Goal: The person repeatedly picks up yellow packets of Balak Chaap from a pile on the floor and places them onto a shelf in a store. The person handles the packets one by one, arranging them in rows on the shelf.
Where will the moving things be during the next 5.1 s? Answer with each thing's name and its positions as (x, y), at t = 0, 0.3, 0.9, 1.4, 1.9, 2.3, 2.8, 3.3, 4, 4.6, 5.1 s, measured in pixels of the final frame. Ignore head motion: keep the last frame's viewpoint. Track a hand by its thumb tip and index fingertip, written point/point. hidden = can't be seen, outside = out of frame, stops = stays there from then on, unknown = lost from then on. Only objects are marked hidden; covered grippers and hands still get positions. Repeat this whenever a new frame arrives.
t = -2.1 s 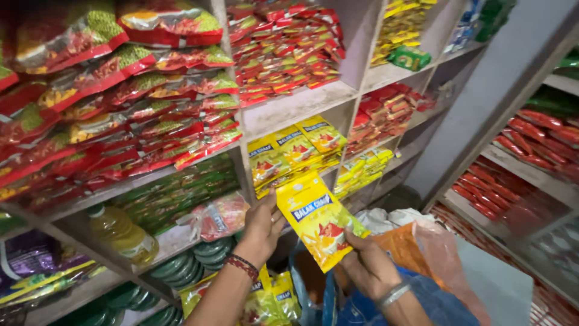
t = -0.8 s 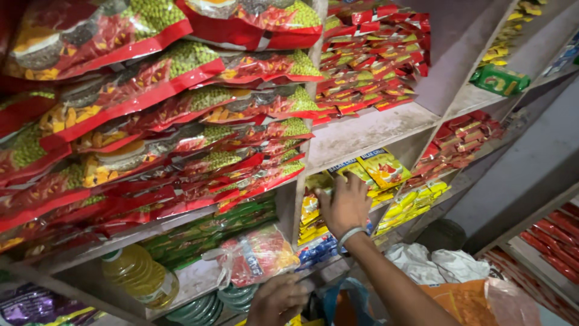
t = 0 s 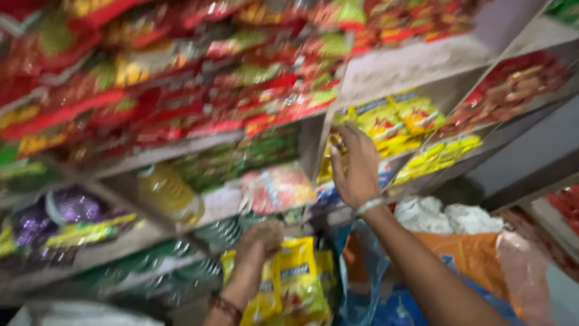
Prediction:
yellow Balak Chaap packet: (258, 290) (252, 289) (248, 290) outside (369, 325) outside (407, 309) (397, 135) (377, 120) (381, 113) (381, 113)
left hand: (274, 236)/(276, 224) (246, 274)/(237, 268) (246, 308)/(233, 311) (283, 275)/(279, 259) (309, 244)/(307, 245) (348, 263)/(401, 247) (365, 245)/(387, 237) (391, 192)/(364, 155) (371, 142)/(357, 125) (358, 131)/(343, 111) (361, 174)/(360, 142)
right hand: (335, 156)/(342, 133) (310, 269)/(311, 253) (287, 300)/(284, 289) (298, 299)/(295, 271) (382, 281)/(363, 279) (472, 325)/(520, 267) (398, 273)/(397, 252) (417, 125)/(411, 122) (393, 109)/(392, 96) (352, 122)/(358, 104) (377, 144)/(377, 128)

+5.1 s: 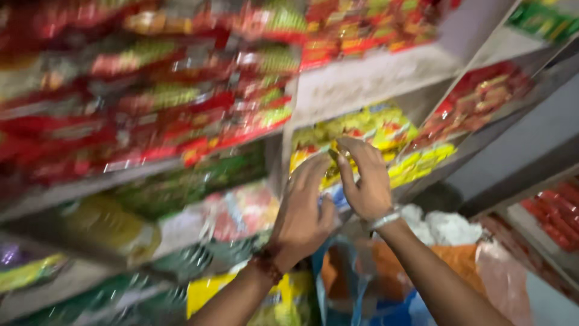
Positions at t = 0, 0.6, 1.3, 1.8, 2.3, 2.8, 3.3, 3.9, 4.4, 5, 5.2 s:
bunch of yellow Balak Chaap packets: (222, 297) (249, 312) (251, 312) (261, 295) (324, 268) (393, 263) (378, 235) (359, 238) (357, 230) (366, 218) (362, 196)
left hand: (325, 197)/(322, 162) outside outside outside/(239, 303) (327, 297)/(322, 281) (429, 300)/(419, 269) (383, 265)/(418, 266) (357, 259)/(377, 245) (367, 237)/(353, 217) (394, 218)/(382, 204) (383, 193)/(375, 183)
right hand: (344, 162)/(343, 145) (281, 312)/(294, 295) (275, 307)/(295, 300) (290, 286)/(271, 288) (350, 274)/(342, 260) (458, 270)/(456, 250) outside outside/(472, 296) (392, 273)/(396, 262) (411, 256)/(407, 232) (394, 226)/(387, 201)

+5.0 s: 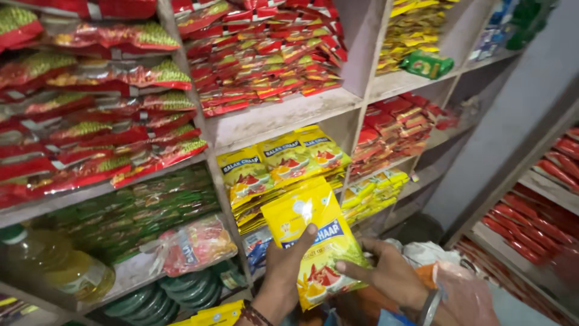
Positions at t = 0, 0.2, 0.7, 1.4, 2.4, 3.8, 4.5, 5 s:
bunch of yellow Balak Chaap packets: (314, 243) (307, 222) (297, 190) (324, 152) (288, 180) (264, 146) hidden hidden
left hand: (314, 230)/(309, 221) (304, 209)/(304, 204) (265, 202)/(284, 198) (280, 207)/(289, 205) (276, 176)/(279, 165) (279, 186)/(263, 166) (272, 192)/(255, 166) (267, 192)/(249, 168)
right hand: (338, 267)/(341, 248) (318, 238)/(318, 219) (300, 184)/(302, 181) (327, 133)/(328, 139) (297, 171)/(291, 161) (278, 127)/(274, 121) (262, 120)/(259, 113) (252, 138)/(249, 129)

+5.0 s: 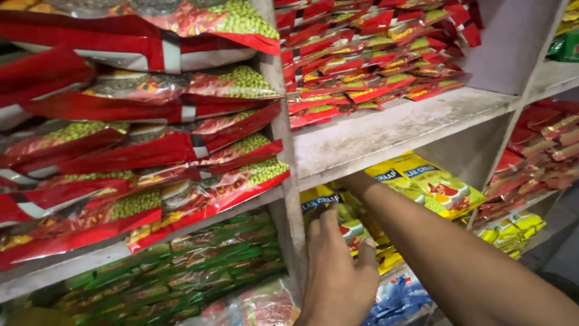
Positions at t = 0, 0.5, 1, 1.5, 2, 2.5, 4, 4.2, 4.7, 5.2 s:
bunch of yellow Balak Chaap packets: hidden hidden hidden outside outside outside (439, 173) (402, 170) hidden hidden
left hand: (367, 243)/(333, 203) (369, 247)/(339, 205) outside/(333, 301) outside outside outside (418, 263)/(400, 223) (415, 249)/(386, 199) (406, 245)/(411, 205) (388, 251)/(401, 212)
right hand: (318, 166)/(313, 156) (318, 164)/(315, 148) (368, 197)/(369, 180) outside outside outside (473, 188)/(447, 152) (419, 171)/(404, 148) (381, 150)/(378, 137) (379, 152)/(375, 138)

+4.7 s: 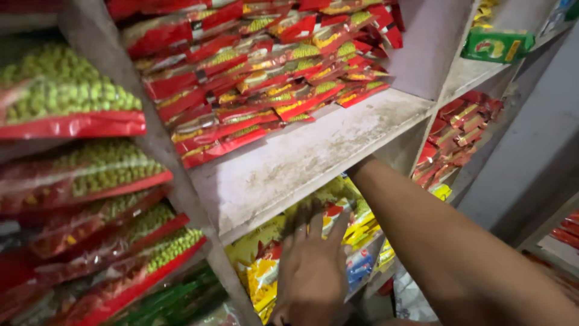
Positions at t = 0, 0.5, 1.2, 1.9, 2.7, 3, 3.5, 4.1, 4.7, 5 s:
bunch of yellow Balak Chaap packets: hidden hidden hidden outside outside (412, 299) (336, 194) (332, 206) stops
left hand: (343, 253)/(346, 211) (327, 258)/(337, 215) (385, 278)/(372, 224) outside outside (393, 291)/(392, 276) (340, 208)/(323, 181) (316, 176)/(308, 161) (313, 174)/(306, 163) (317, 179)/(308, 166)
right hand: (316, 144)/(313, 129) (315, 146)/(310, 131) (405, 229)/(404, 190) outside unknown

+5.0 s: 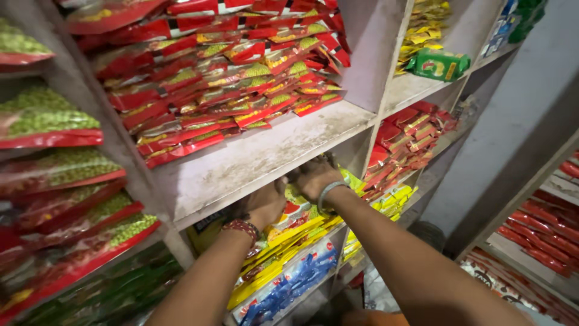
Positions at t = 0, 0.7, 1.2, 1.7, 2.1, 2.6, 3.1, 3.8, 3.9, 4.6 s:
left hand: (283, 180)/(276, 169) outside outside outside outside unknown
right hand: (290, 170)/(294, 154) outside outside outside outside unknown

